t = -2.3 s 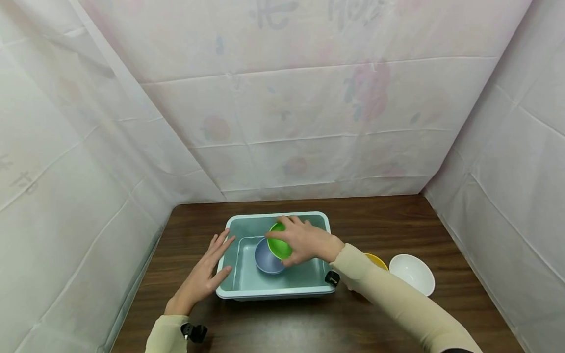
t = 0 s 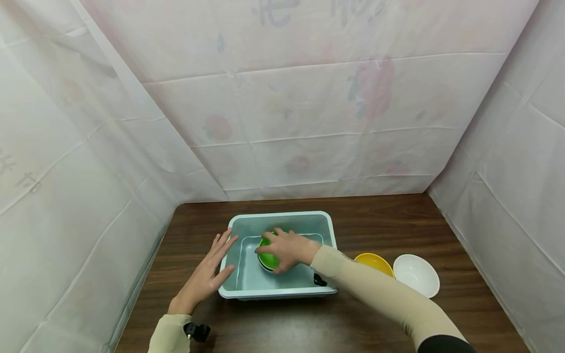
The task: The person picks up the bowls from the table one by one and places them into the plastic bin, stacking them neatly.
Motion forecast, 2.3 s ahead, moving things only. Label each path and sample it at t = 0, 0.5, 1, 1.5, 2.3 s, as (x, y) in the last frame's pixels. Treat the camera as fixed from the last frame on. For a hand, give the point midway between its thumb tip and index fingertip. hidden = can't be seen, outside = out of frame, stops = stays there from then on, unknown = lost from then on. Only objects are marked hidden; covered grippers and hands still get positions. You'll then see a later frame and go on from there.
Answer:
right hand: (256, 264) (255, 266) (254, 265) (254, 265) (254, 252)

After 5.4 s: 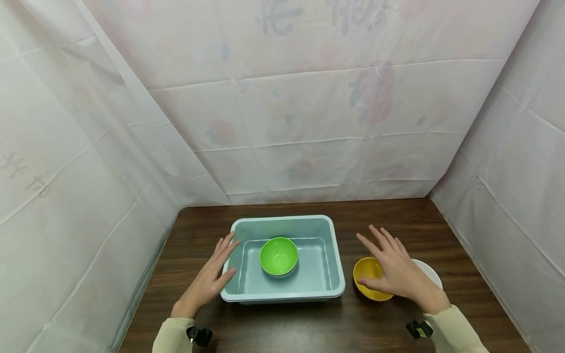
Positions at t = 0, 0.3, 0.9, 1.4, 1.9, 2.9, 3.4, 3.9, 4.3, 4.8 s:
yellow bowl: (373, 278) (373, 278) (373, 278) (373, 278) (373, 278) (373, 278) (371, 278) (371, 277) (370, 271) (371, 261)
right hand: (351, 258) (350, 266) (353, 274) (351, 278) (351, 278) (352, 281) (350, 283) (351, 282) (349, 276) (350, 265)

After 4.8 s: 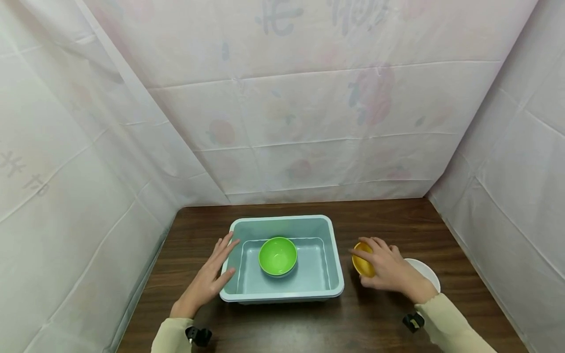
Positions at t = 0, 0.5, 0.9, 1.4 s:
yellow bowl: (370, 261) (370, 249) (369, 236) (364, 228)
right hand: (348, 265) (350, 253) (349, 240) (344, 232)

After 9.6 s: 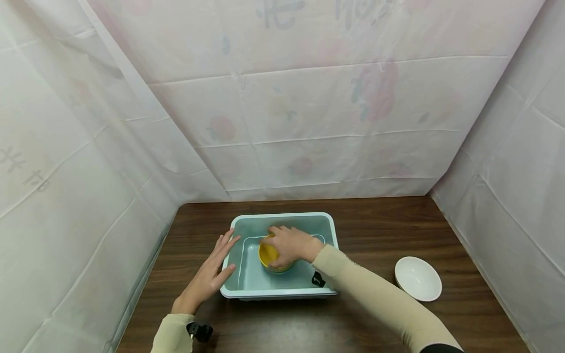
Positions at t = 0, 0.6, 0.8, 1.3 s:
right hand: (256, 255) (264, 243) (270, 239) (294, 233)

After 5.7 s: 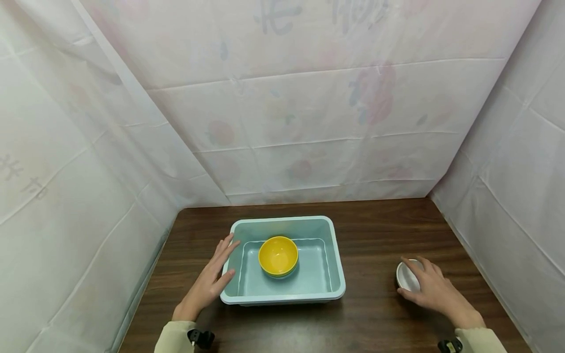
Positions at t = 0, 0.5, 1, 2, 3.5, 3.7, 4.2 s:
white bowl: (416, 279) (415, 278) (413, 275) (402, 264) (373, 240) (370, 238) (359, 233)
right hand: (393, 275) (393, 275) (392, 273) (380, 263) (352, 241) (349, 239) (339, 235)

